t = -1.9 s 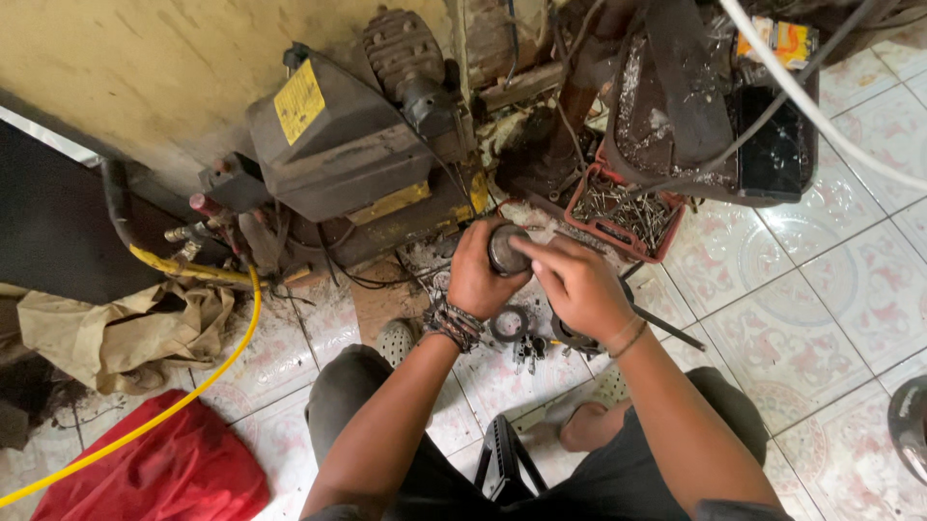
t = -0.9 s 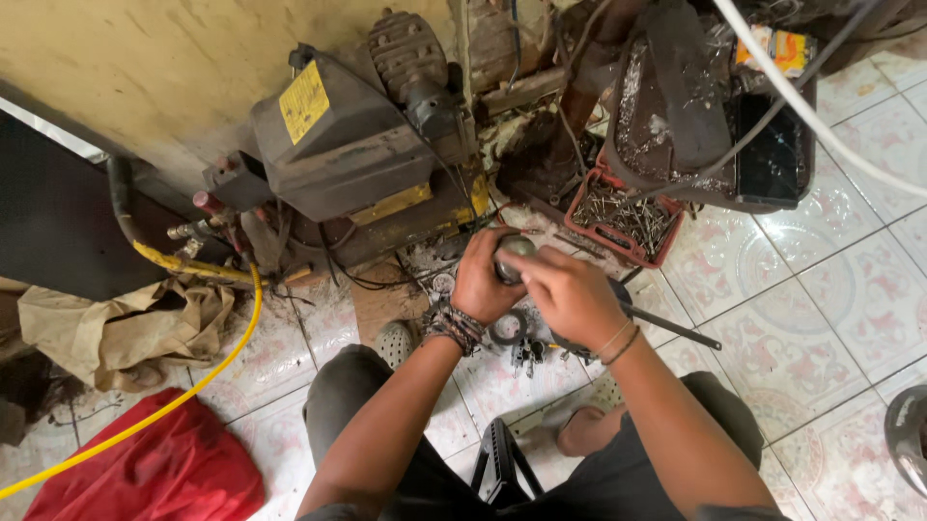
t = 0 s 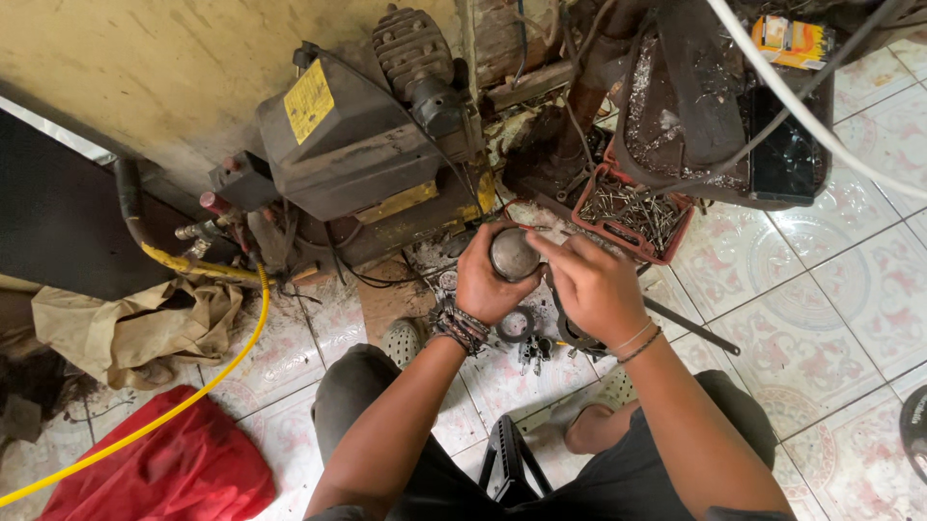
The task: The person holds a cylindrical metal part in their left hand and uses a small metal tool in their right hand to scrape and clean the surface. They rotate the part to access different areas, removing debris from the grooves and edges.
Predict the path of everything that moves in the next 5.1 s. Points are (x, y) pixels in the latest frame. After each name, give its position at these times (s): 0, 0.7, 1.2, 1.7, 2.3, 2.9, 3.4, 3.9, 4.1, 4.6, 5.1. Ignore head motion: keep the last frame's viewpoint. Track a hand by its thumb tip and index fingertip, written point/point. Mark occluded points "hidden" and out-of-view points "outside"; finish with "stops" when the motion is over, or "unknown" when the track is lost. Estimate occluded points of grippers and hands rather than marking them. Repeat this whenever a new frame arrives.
metal piston: (514, 253) (511, 250) (505, 246) (503, 249) (514, 258) (522, 268) (512, 254) (530, 266) (521, 259) stops
hacksaw blade: (646, 302) (640, 304) (643, 300) (647, 306) (655, 310) (674, 329) (682, 311) (662, 311) (671, 299) (665, 293) (649, 294)
left hand: (545, 269)/(517, 224) (538, 267)/(513, 232) (536, 264)/(507, 228) (538, 264)/(510, 222) (540, 267)/(513, 225) (538, 282)/(523, 240) (541, 270)/(515, 224) (549, 283)/(539, 235) (539, 277)/(527, 231) stops
right hand: (557, 257)/(529, 232) (554, 268)/(516, 250) (557, 262)/(523, 243) (550, 272)/(520, 261) (567, 260)/(537, 237) (558, 260)/(531, 236) (581, 261)/(553, 237) (560, 264)/(535, 246) (571, 263)/(543, 246) (571, 262)/(543, 245) (560, 263)/(531, 248)

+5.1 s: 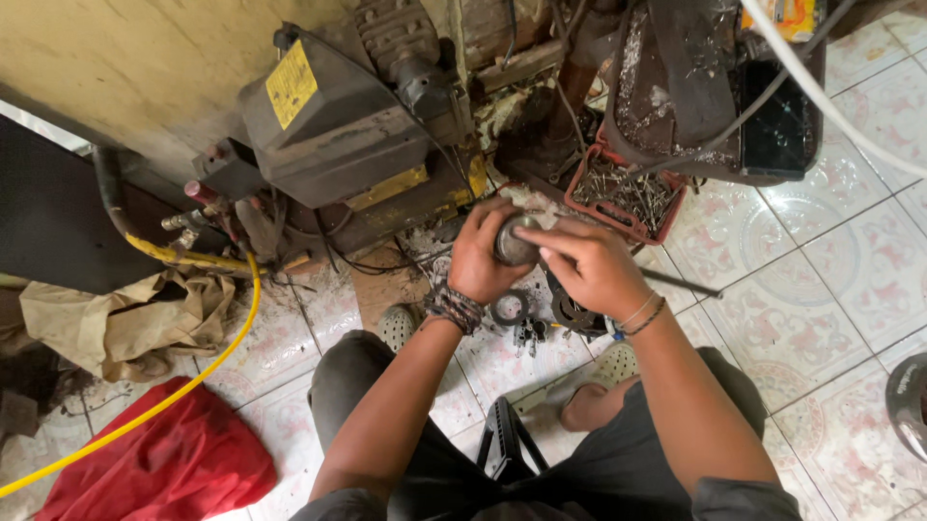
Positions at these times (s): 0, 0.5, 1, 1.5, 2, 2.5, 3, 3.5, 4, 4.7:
hacksaw blade: (640, 272) (647, 245) (642, 235) (639, 240) (637, 246) (630, 251) (632, 250) (630, 251) (634, 248) (653, 255)
right hand: (552, 244)/(522, 230) (568, 238)/(535, 228) (565, 239)/(529, 231) (561, 247)/(527, 237) (554, 246)/(521, 239) (550, 248)/(516, 238) (553, 249)/(518, 237) (551, 244)/(516, 232) (554, 241)/(519, 231) (574, 226)/(540, 208)

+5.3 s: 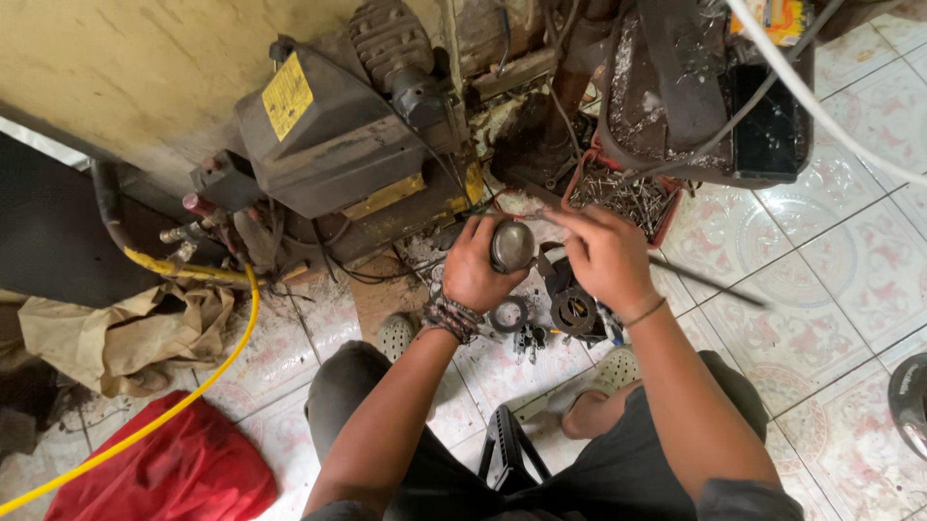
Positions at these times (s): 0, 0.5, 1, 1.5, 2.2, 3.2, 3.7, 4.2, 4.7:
metal piston: (511, 246) (493, 231) (493, 230) (497, 234) (503, 239) (519, 252) (510, 243) (505, 237) (502, 237)
hacksaw blade: (653, 260) (628, 266) (641, 267) (632, 256) (644, 254) (637, 269) (644, 265) stops
left hand: (527, 267)/(509, 220) (521, 246)/(489, 209) (529, 247)/(493, 210) (526, 252)/(496, 211) (524, 258)/(501, 217) (528, 272)/(515, 227) (530, 262)/(507, 219) (535, 253)/(501, 215) (535, 255)/(499, 217)
right hand: (575, 231)/(547, 215) (541, 250)/(511, 237) (555, 244)/(529, 230) (550, 245)/(518, 234) (553, 250)/(523, 244) (544, 242)/(519, 226) (554, 243)/(534, 229) stops

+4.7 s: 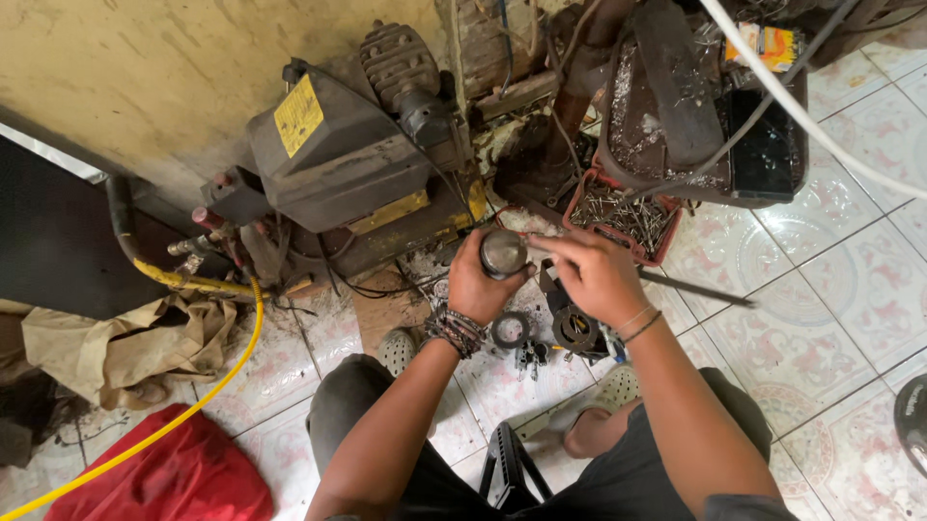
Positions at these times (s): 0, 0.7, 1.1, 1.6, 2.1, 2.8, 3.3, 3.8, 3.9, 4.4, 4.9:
metal piston: (503, 253) (504, 255) (505, 253) (505, 255) (501, 254) (498, 252) (499, 252) (504, 258) (506, 258) (516, 267) (521, 270)
right hand: (559, 257)/(533, 243) (545, 268)/(520, 256) (560, 254)/(535, 239) (548, 264)/(524, 252) (564, 255)/(539, 244) (550, 269)/(519, 259) (551, 266)/(523, 256) (557, 257)/(532, 248) (545, 261)/(522, 253) (557, 251)/(531, 242) (555, 254)/(526, 238)

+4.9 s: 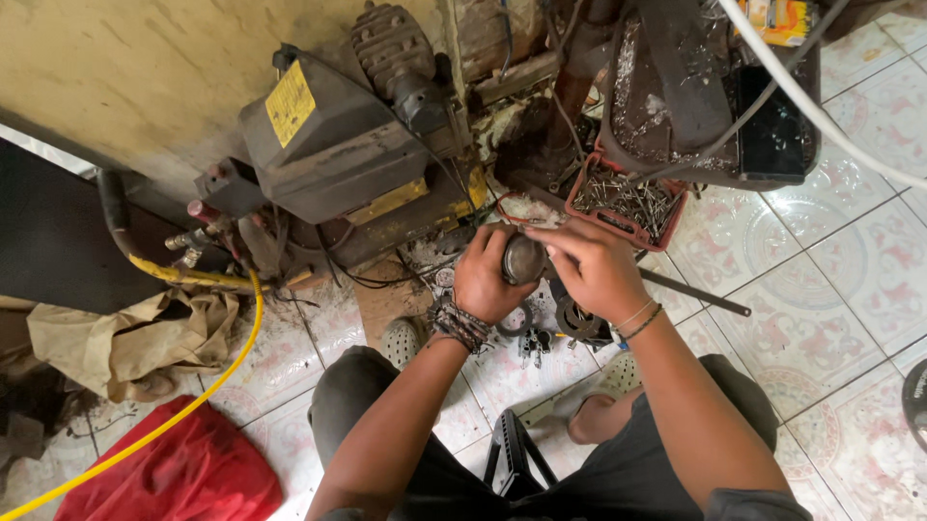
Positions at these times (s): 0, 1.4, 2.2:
metal piston: (523, 259) (517, 244) (550, 248)
hacksaw blade: (643, 274) (587, 245) (713, 282)
left hand: (534, 278)/(515, 234) (498, 216)/(521, 217) (527, 210)/(559, 191)
right hand: (556, 243)/(527, 227) (552, 234)/(549, 220) (591, 240)/(580, 226)

